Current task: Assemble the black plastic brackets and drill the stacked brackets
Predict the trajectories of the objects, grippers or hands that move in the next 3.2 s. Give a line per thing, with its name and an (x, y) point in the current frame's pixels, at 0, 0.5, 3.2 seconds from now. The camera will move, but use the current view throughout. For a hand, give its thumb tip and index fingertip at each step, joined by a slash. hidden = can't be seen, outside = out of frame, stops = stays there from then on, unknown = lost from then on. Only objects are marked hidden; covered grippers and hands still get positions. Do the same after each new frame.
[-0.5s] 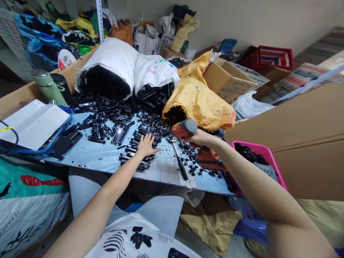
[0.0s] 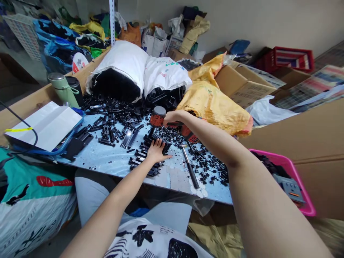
orange and grey cordless drill: (172, 123) hidden (195, 144)
left hand: (172, 157)/(164, 143) (172, 157)/(164, 144) (155, 178)/(156, 161)

